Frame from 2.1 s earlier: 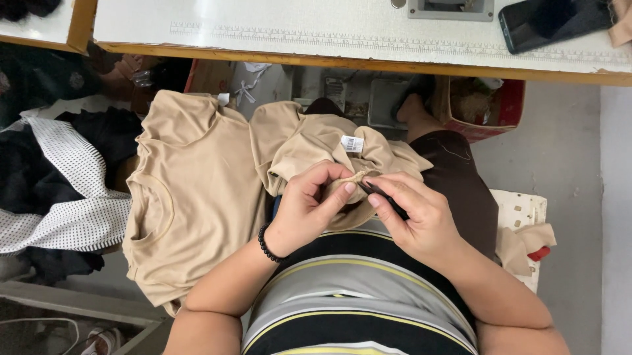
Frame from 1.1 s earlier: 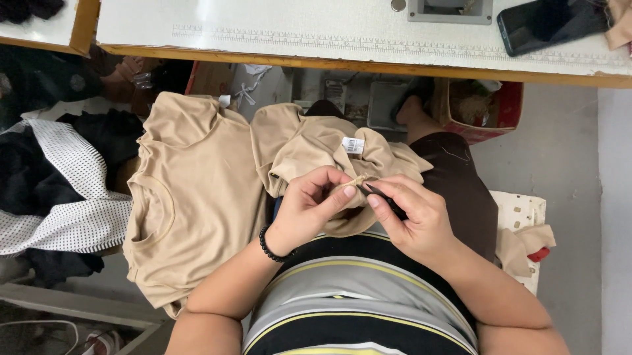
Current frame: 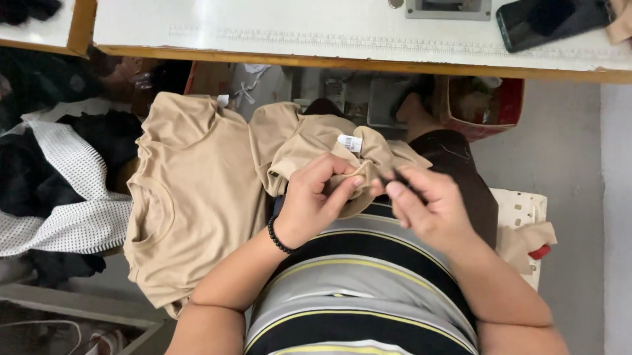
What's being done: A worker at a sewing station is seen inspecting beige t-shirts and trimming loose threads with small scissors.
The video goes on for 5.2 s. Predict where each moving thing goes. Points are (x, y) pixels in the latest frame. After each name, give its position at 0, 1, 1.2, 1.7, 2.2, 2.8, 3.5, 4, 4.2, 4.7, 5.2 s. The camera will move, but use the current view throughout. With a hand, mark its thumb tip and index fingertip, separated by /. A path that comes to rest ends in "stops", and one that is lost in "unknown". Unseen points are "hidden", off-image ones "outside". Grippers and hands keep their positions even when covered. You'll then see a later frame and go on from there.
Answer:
black thread snips: (403, 185) (386, 195) (385, 194) (388, 198) (384, 199) (424, 168) (398, 177) (398, 177) (414, 178) (444, 164) (386, 169)
left hand: (360, 180)/(355, 179) (350, 181)/(355, 181) (351, 180)/(355, 180) (352, 182)/(356, 183) (362, 179)/(364, 180) (371, 173)/(365, 179) (355, 165)/(362, 170) (353, 167)/(360, 169) (347, 165)/(355, 157) (360, 216)/(365, 201) (341, 190)/(347, 164)
right hand: (392, 181)/(383, 180) (369, 190)/(361, 175) (369, 190)/(362, 175) (370, 192)/(364, 182) (374, 178)/(373, 194) (426, 137)/(414, 155) (386, 167)/(383, 166) (387, 167)/(389, 171) (393, 166)/(392, 171) (420, 173)/(417, 171) (366, 177)/(364, 153)

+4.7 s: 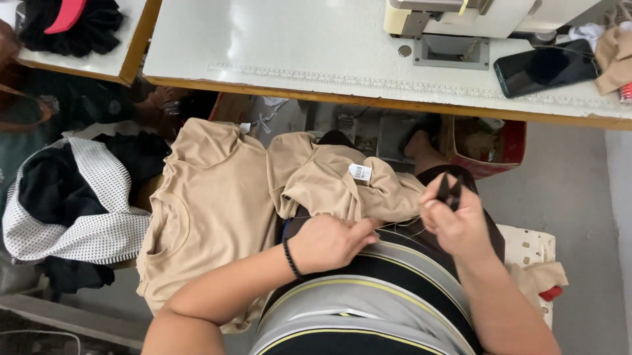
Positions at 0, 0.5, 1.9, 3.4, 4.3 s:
black thread snips: (449, 192) (395, 194) (409, 195) (391, 215) (399, 218)
left hand: (369, 237)/(375, 223) (353, 211)/(359, 187) (353, 210)/(361, 179) (362, 205)/(364, 199) (364, 208)/(368, 203)
right hand: (427, 200)/(424, 198) (376, 200)/(375, 178) (383, 195)/(399, 196) (376, 206)/(371, 197) (379, 215)/(374, 208)

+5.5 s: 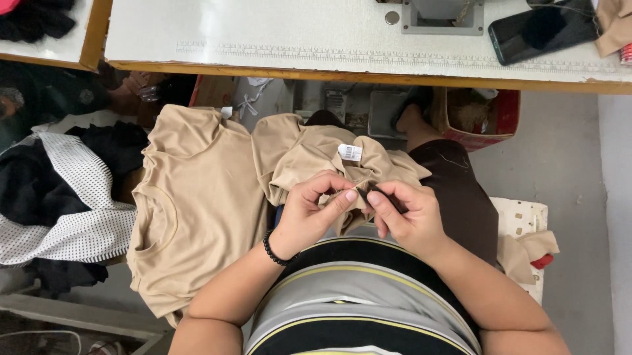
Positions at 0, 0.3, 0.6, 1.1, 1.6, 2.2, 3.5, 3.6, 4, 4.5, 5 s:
black thread snips: (387, 200) (385, 202) (397, 202) (389, 200) (399, 172) (433, 151) (379, 196) (379, 196) (382, 198) (424, 167) (401, 186)
left hand: (356, 193)/(359, 190) (354, 192)/(357, 190) (358, 197)/(361, 195) (363, 197)/(360, 195) (344, 203)/(355, 204) (344, 219)/(335, 212) (349, 186)/(348, 177) (348, 187)/(348, 178) (351, 191)/(351, 183) (358, 189)/(354, 186) (365, 205)/(363, 196)
right hand: (371, 198)/(366, 200) (369, 195)/(365, 200) (382, 192)/(378, 200) (367, 205)/(367, 192) (374, 178)/(371, 178) (405, 165)/(402, 163) (365, 193)/(359, 178) (365, 194)/(359, 179) (368, 193)/(362, 184) (424, 153)/(407, 167) (380, 199)/(378, 198)

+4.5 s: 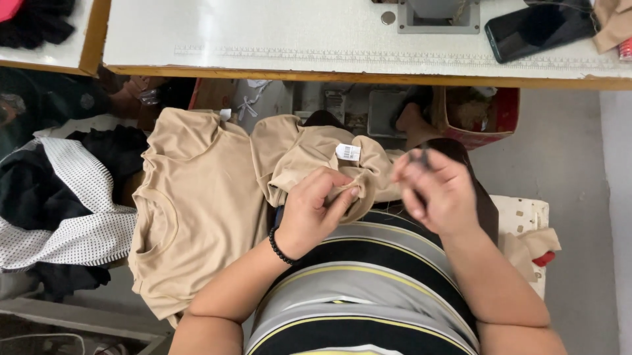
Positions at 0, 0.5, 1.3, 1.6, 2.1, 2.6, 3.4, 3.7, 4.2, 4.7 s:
black thread snips: (422, 168) (399, 186) (418, 175) (418, 168) (407, 164) (477, 140) (378, 182) (462, 142) (387, 169) (387, 166)
left hand: (356, 190)/(352, 187) (363, 207)/(361, 197) (355, 229)/(345, 224) (347, 226)/(348, 217) (337, 230)/(329, 232) (320, 229)/(308, 216) (341, 199)/(331, 188) (327, 189)/(317, 181) (342, 190)/(330, 177) (327, 178)/(327, 180)
right hand: (422, 154)/(405, 168) (378, 200)/(376, 199) (389, 189)/(384, 187) (395, 186)/(390, 183) (391, 185)/(384, 182) (442, 155)/(439, 152) (354, 192)/(359, 188) (450, 135)/(441, 151) (352, 192)/(370, 180) (342, 194)/(371, 179)

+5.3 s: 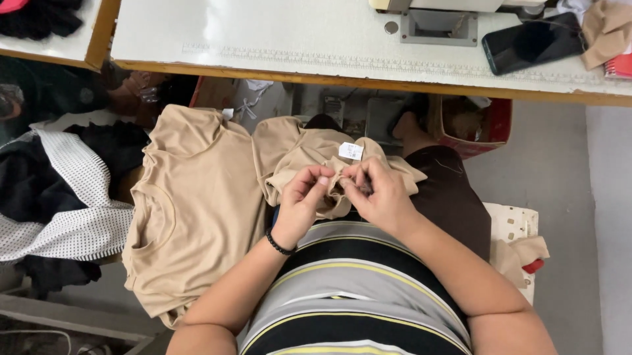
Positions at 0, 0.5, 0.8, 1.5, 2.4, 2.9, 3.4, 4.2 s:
black thread snips: (364, 182) (368, 185) (368, 192) (370, 194) (364, 188) (382, 190) (374, 186) (393, 165)
left hand: (326, 179)/(332, 173) (333, 179)/(332, 181) (333, 182)/(333, 184) (338, 171)/(341, 181) (351, 186)/(349, 184) (352, 189)/(351, 186) (347, 184)/(348, 185) (340, 184)/(345, 181)
right hand: (349, 176)/(360, 181) (345, 181)/(358, 187) (348, 185)/(358, 191) (364, 189)/(360, 178) (360, 189)/(352, 176) (362, 188)/(354, 182) (350, 188)/(352, 174) (373, 170)/(371, 166)

